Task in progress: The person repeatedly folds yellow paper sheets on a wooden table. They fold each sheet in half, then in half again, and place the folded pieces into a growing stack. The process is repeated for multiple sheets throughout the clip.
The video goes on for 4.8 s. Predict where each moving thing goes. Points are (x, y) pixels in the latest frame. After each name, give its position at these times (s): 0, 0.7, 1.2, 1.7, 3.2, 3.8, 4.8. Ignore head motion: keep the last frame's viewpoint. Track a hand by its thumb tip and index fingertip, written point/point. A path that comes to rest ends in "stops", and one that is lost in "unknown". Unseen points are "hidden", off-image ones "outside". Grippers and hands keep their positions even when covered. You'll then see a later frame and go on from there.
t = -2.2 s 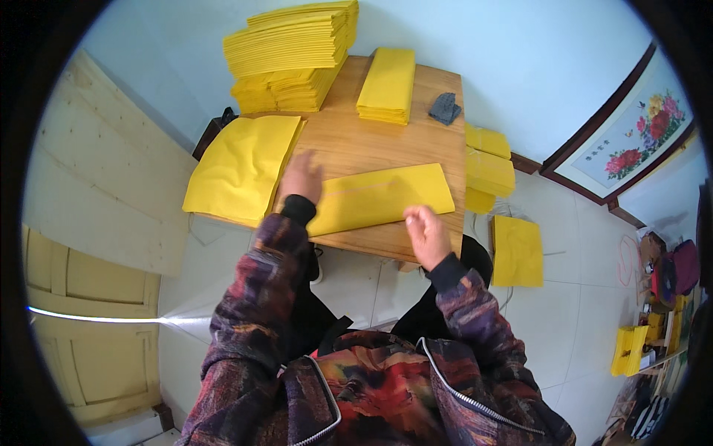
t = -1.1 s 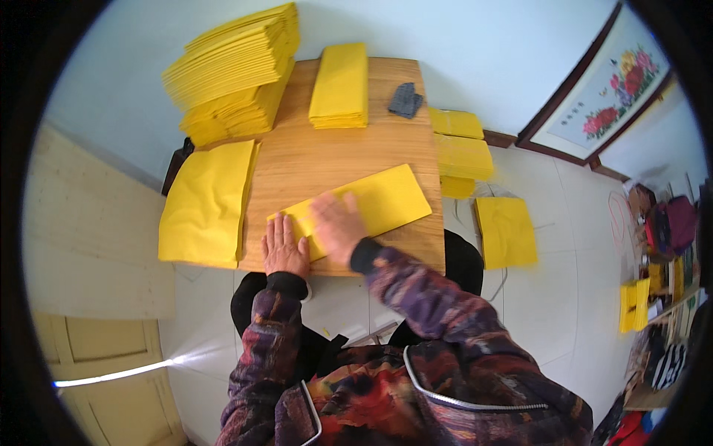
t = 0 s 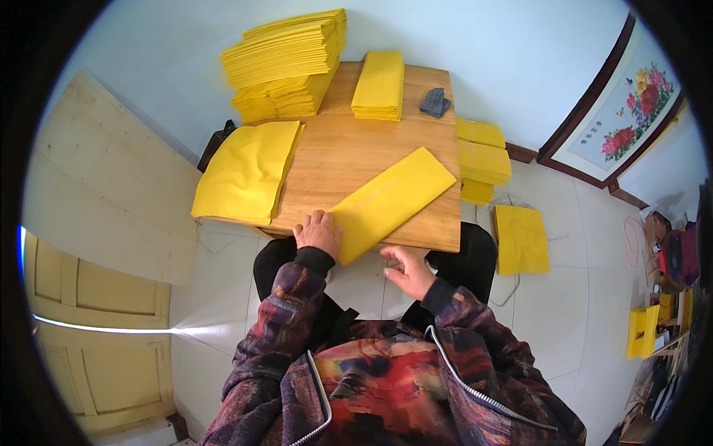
folded yellow paper: (388, 203) (410, 214) (416, 175) (380, 76) (380, 81) stops
left hand: (338, 228)/(329, 221) (376, 232)/(376, 227) (395, 203)/(401, 187) (361, 89)/(362, 84) (360, 96)/(359, 91) (363, 85)/(356, 77) (382, 119)/(377, 110)
right hand: (385, 271)/(383, 256) (417, 251)/(415, 238) (436, 225)/(430, 209) (391, 99)/(389, 92) (390, 98)/(392, 94) (384, 97)/(392, 86) (407, 120)/(411, 106)

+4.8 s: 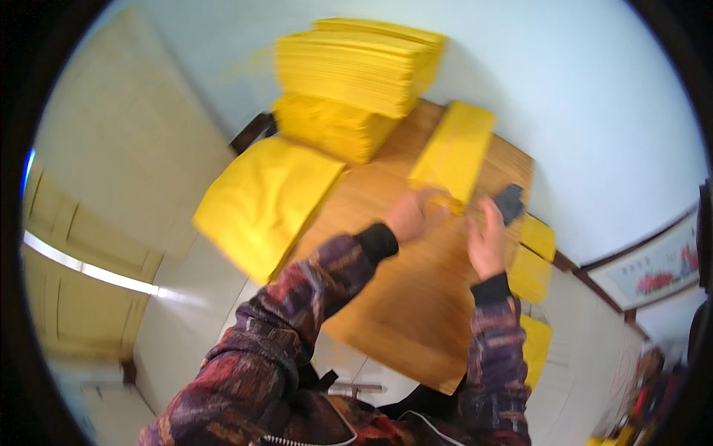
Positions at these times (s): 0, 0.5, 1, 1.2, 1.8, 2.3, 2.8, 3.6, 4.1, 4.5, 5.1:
left hand: (442, 211)/(441, 193) (271, 314)/(278, 304) (265, 314)/(267, 303) (280, 327)/(281, 314) (263, 271)/(266, 245) (267, 268)/(274, 241) (268, 268)/(274, 242) (268, 257)/(273, 242) (272, 251)/(273, 237) (273, 252)/(273, 241) (273, 257)/(271, 244)
right hand: (469, 218)/(480, 201) (377, 328)/(378, 315) (372, 322)/(373, 307) (366, 321)/(369, 305) (365, 325)/(369, 308) (372, 332)/(372, 312) (375, 331)/(373, 311) (373, 332)/(374, 313) (298, 278)/(295, 240) (296, 273)/(292, 232) (296, 256)/(298, 250)

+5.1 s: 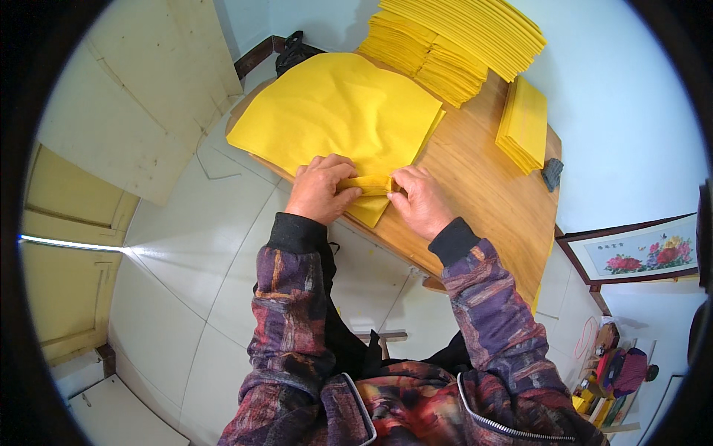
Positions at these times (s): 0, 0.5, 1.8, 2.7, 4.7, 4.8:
left hand: (355, 193)/(352, 177) (357, 204)/(357, 165) (328, 178)/(340, 164) (332, 186)/(346, 168) (350, 189)/(353, 160) (355, 191)/(361, 163)
right hand: (391, 194)/(394, 186) (393, 185)/(397, 180) (360, 185)/(375, 149) (359, 186)/(367, 149) (432, 222)/(435, 200) (450, 219)/(456, 201)

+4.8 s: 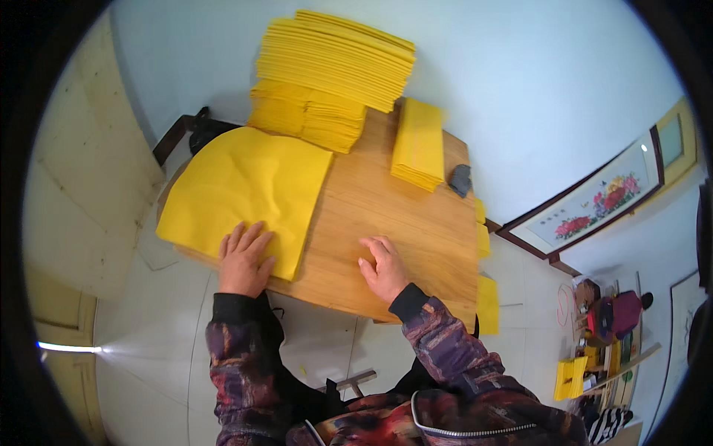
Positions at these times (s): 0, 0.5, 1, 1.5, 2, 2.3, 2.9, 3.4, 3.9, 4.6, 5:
pile of unfolded yellow sheets: (247, 196) (247, 196) (247, 196) (247, 196) (246, 200) (246, 201) (245, 217) stops
left hand: (269, 260)/(267, 234) (253, 271)/(266, 248) (257, 276)/(269, 247) (264, 275)/(270, 236) (268, 271)/(271, 240) (272, 274)/(268, 237) (267, 298)/(265, 263) (253, 315)/(255, 275) (255, 305)/(267, 273) (257, 311)/(264, 274) (260, 303)/(264, 278)
right hand: (362, 260)/(363, 242) (459, 190)/(462, 186) (464, 187)/(469, 190) (330, 261)/(320, 247) (312, 256)/(303, 247) (310, 254)/(298, 240) (300, 264)/(295, 240) (317, 288)/(298, 268) (313, 285)/(295, 272) (303, 288)/(296, 280) (298, 280)/(298, 277)

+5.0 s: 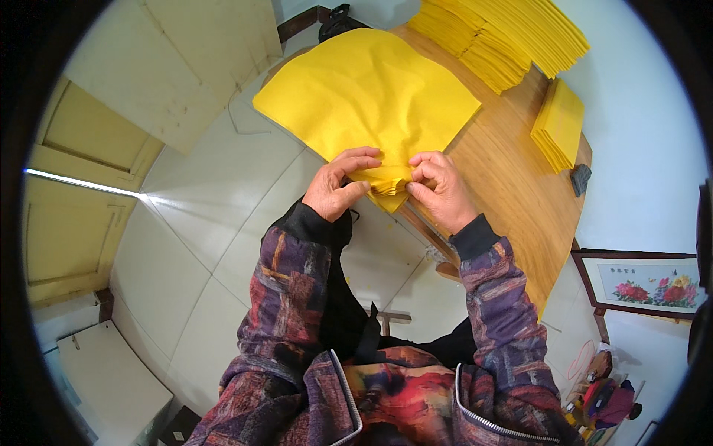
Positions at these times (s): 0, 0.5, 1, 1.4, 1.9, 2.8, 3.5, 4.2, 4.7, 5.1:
left hand: (363, 190)/(379, 167) (370, 173)/(373, 164) (366, 160)/(374, 153) (365, 160)/(373, 155) (366, 160)/(372, 156) (366, 164)/(371, 157) (368, 162)/(371, 154) (353, 162)/(358, 153) (341, 163)/(348, 155) (354, 165)/(360, 155)
right hand: (412, 186)/(415, 182) (409, 173)/(414, 172) (411, 194)/(403, 182) (407, 188)/(407, 183) (405, 188)/(407, 183) (404, 166)/(406, 168) (405, 195)/(402, 189) (460, 192)/(465, 200) (567, 189)/(576, 183) (574, 189)/(577, 193)

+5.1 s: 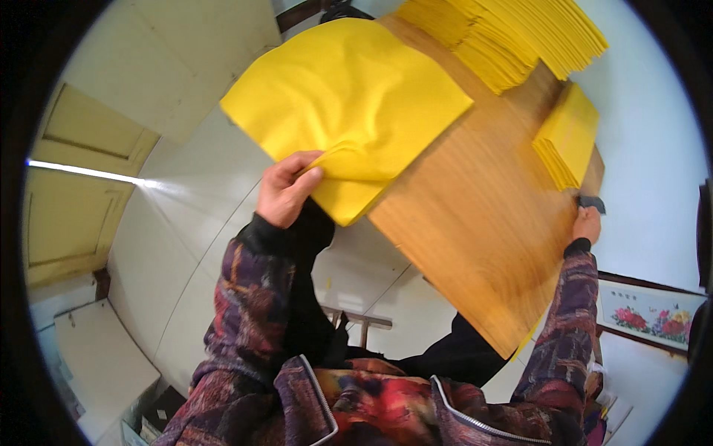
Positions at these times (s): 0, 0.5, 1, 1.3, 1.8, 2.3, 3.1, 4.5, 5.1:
pile of unfolded yellow sheets: (348, 105) (339, 105) (332, 103) (333, 102) (336, 100) (336, 100) (336, 99) stops
dark gray cloth: (592, 204) (581, 214) stops
left hand: (317, 172)/(326, 161) (331, 161)/(340, 154) unknown
right hand: (581, 208)/(584, 212) (455, 236)/(457, 225) (382, 207)/(374, 189) (379, 206)/(373, 194) (380, 198)/(381, 193) (378, 191)/(384, 190) (376, 189)/(381, 189) (371, 208)/(364, 197) (367, 198)/(369, 193)

